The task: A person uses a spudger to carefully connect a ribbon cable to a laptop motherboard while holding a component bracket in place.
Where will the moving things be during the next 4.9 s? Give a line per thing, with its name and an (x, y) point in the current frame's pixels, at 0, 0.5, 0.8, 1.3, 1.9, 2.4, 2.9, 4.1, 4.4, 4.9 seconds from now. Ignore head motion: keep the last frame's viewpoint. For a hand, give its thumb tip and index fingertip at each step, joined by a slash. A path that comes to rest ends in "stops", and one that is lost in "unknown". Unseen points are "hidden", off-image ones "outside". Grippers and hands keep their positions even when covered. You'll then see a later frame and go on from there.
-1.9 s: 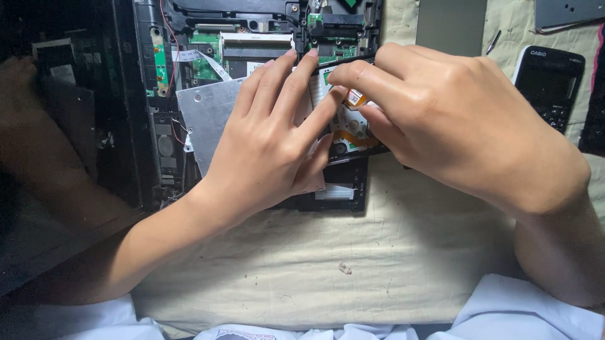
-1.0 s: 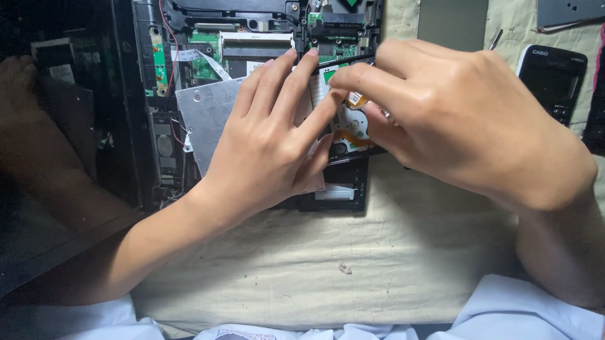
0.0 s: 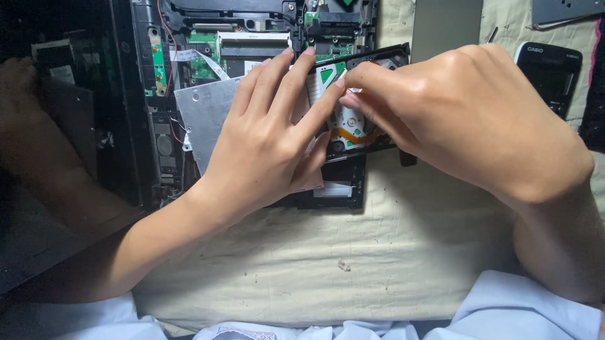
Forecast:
white plastic spudger: hidden hidden hidden hidden hidden (388, 102) (372, 83) (372, 83) (372, 84) (388, 100)
orange ribbon cable: (354, 91) (353, 90) (346, 78) (335, 59) (353, 93) (351, 87) (354, 95) stops
left hand: (324, 129)/(340, 80) (328, 130)/(339, 83) (307, 124)/(308, 85) (301, 121)/(304, 77) (325, 130)/(340, 79) stops
right hand: (355, 95)/(391, 93) (360, 91)/(389, 94) (334, 99)/(334, 88) (337, 87)/(345, 87) (369, 93)/(361, 81) (355, 75)/(347, 65) (360, 77)/(349, 63) (359, 80)/(353, 67) stops

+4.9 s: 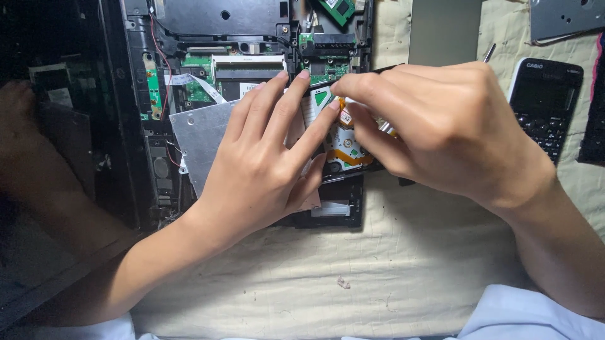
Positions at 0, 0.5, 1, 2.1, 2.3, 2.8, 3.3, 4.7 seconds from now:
white plastic spudger: (380, 121) (385, 133) stops
right hand: (352, 102)/(346, 91) (361, 114)/(347, 105) (367, 114)/(352, 107) (371, 116)/(348, 110) stops

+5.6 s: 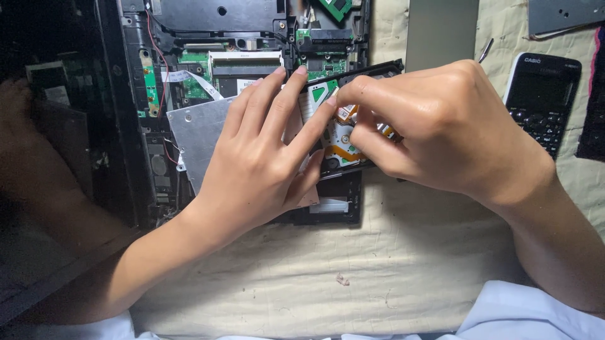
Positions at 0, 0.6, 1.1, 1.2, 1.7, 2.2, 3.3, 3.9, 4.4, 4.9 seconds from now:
white plastic spudger: (382, 126) (381, 126) (381, 126) (382, 126) (382, 126) (382, 125) (394, 83) stops
right hand: (366, 111)/(345, 106) (365, 112)/(344, 107) (368, 111)/(344, 108) (367, 112)/(343, 107) (367, 111)/(340, 108) (367, 111)/(341, 106) (375, 70)/(361, 65) (360, 52)/(349, 46) (370, 56)/(355, 60) (371, 59)/(357, 63)

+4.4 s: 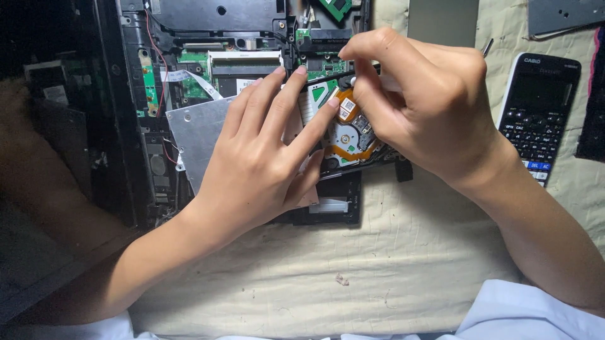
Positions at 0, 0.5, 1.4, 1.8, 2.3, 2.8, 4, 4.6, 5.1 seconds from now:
right hand: (368, 57)/(353, 61) (369, 60)/(355, 64) (372, 61)/(356, 68) (372, 61)/(356, 71) (371, 64)/(355, 71) (370, 66)/(354, 73) (368, 66)/(356, 76) stops

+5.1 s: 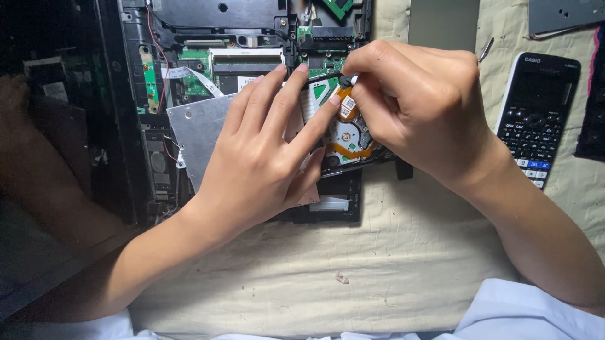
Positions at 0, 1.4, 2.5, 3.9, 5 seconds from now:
white plastic spudger: (385, 87) (356, 81) stops

